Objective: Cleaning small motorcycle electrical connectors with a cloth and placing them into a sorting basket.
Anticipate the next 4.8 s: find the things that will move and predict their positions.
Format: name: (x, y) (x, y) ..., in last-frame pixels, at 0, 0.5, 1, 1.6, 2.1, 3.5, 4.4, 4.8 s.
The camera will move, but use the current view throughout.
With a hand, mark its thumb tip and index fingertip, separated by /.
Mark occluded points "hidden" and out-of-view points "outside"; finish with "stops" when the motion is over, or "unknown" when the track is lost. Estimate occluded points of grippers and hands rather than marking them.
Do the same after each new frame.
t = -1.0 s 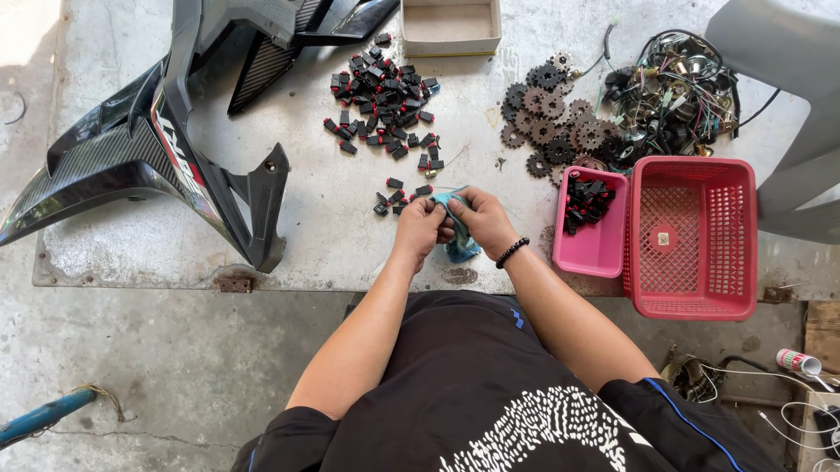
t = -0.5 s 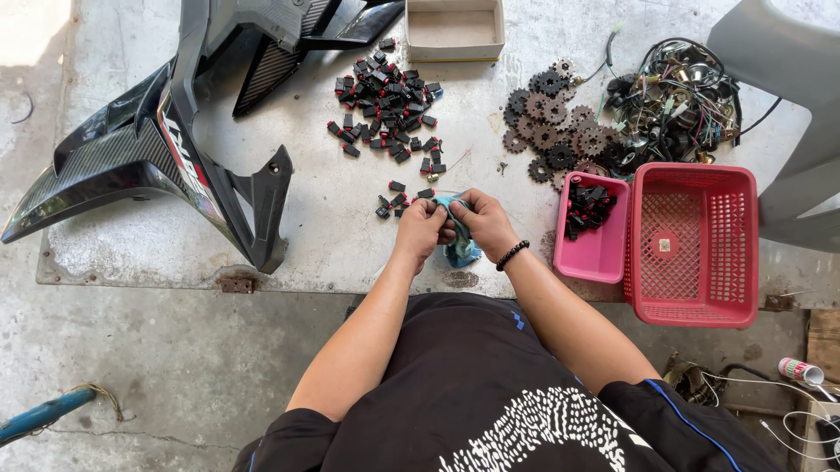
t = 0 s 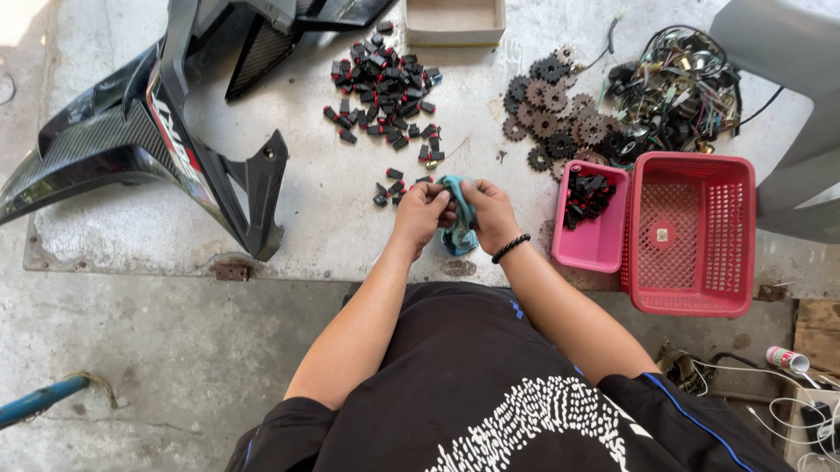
blue cleaning cloth: (458, 219) (456, 221) (454, 222) (456, 221) (456, 222) (463, 217) (510, 224) (544, 218)
small black and red connector: (448, 205) (440, 203) (444, 204) hidden hidden (461, 202) (520, 192) (582, 193)
left hand: (445, 192)/(444, 192) (437, 196)/(437, 193) (444, 198)/(442, 197) (447, 202)/(446, 200) (449, 204)/(445, 202) (458, 205)/(457, 202) (512, 200)/(507, 195) (561, 203)/(559, 199)
right hand: (462, 180)/(465, 192) (464, 188)/(461, 189) (454, 192)/(451, 190) (456, 191)/(456, 198) (457, 191)/(452, 200) (471, 190)/(474, 196) (524, 197)/(524, 198) (586, 192)/(586, 200)

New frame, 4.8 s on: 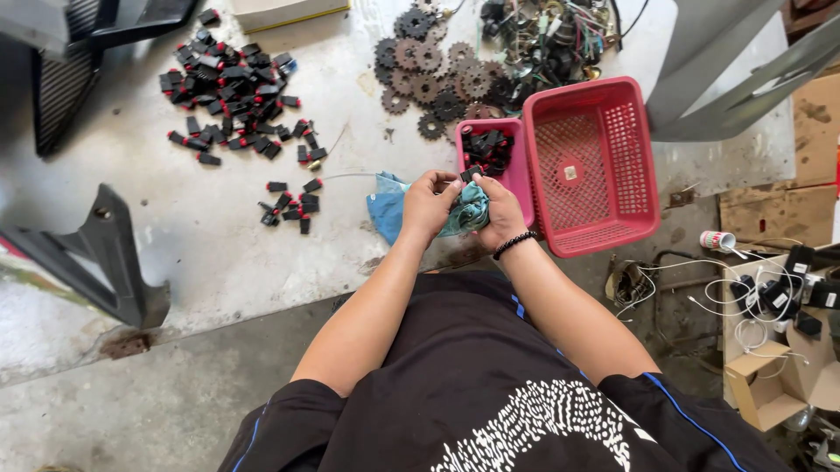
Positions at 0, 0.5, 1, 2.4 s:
blue cleaning cloth: (440, 210) (446, 201) (359, 195) (285, 201)
left hand: (456, 185)/(454, 180) (461, 183)/(466, 175) (332, 186)/(332, 178) (226, 149)/(228, 146)
right hand: (475, 171)/(477, 179) (486, 164)/(475, 173) (335, 183)/(342, 190) (263, 159)/(248, 133)

